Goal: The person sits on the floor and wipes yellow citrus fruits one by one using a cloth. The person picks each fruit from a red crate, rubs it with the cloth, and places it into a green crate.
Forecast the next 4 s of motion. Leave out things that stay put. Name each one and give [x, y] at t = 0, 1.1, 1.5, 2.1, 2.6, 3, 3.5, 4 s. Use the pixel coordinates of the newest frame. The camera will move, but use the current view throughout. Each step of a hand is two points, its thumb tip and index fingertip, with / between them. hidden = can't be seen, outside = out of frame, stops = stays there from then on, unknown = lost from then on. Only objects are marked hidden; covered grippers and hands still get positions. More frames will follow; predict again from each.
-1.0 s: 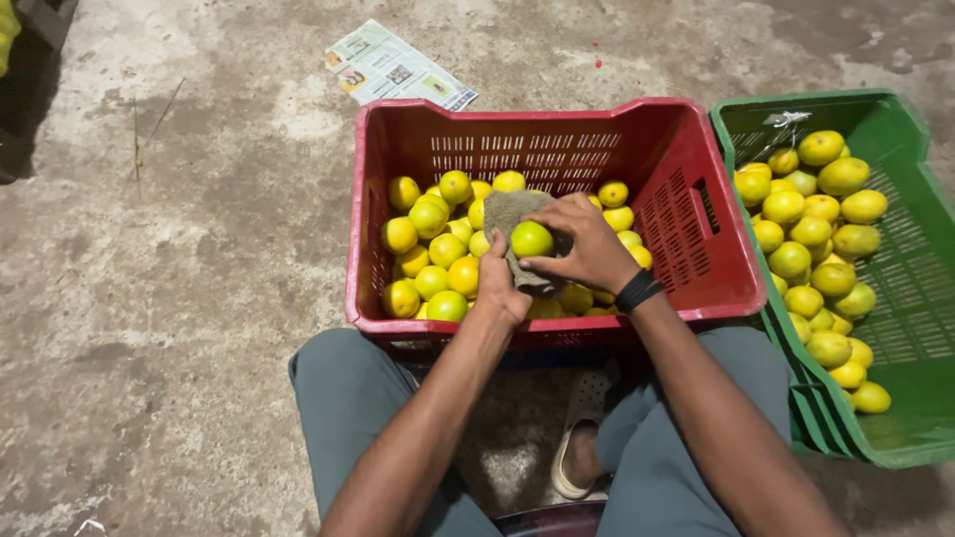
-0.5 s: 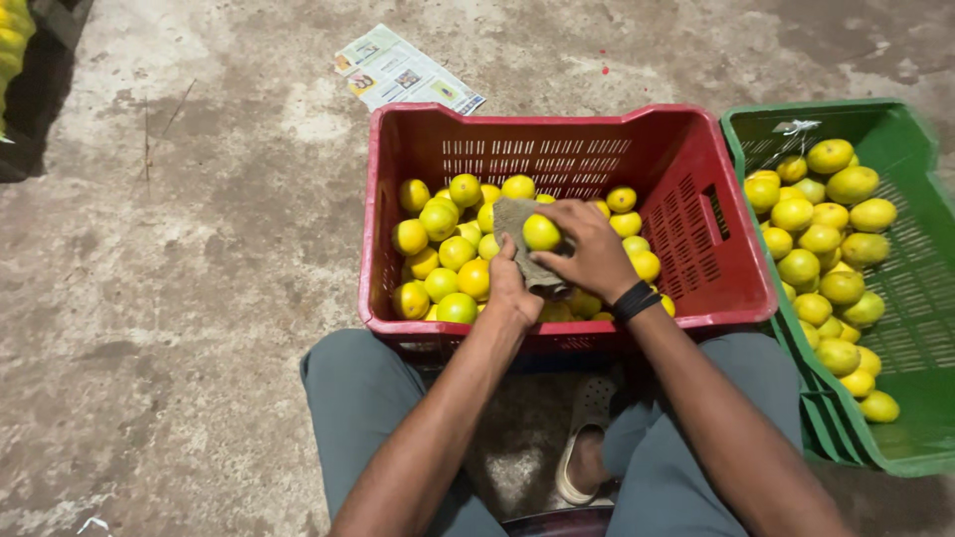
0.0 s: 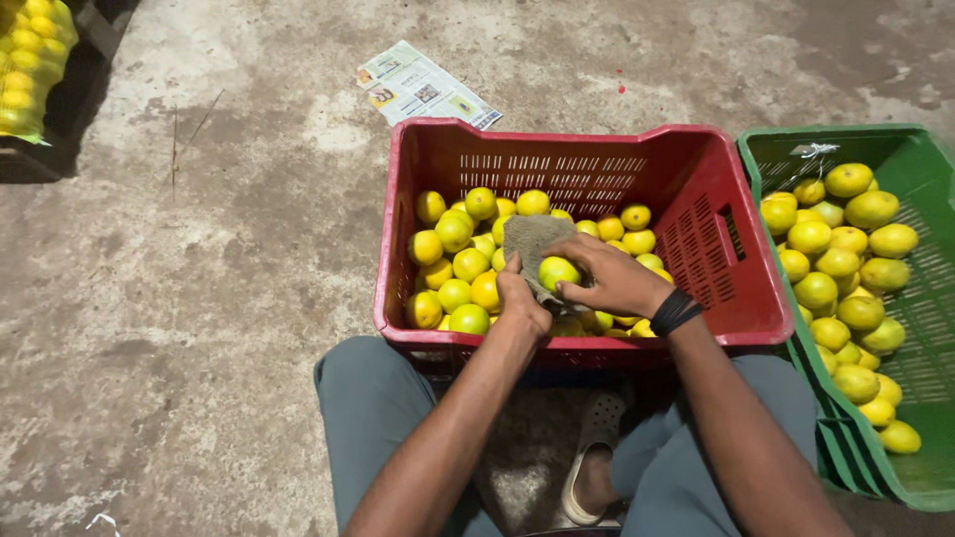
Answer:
yellow-green citrus fruit: [560, 274] [552, 263] [545, 257] [547, 261] [548, 263] [556, 245] [546, 244] [548, 266]
right hand: [560, 290]/[546, 255] [551, 280]/[545, 240] [545, 280]/[538, 231] [544, 280]/[546, 240] [549, 282]/[547, 233] [542, 269]/[569, 215] [544, 276]/[540, 225] [548, 283]/[544, 248]

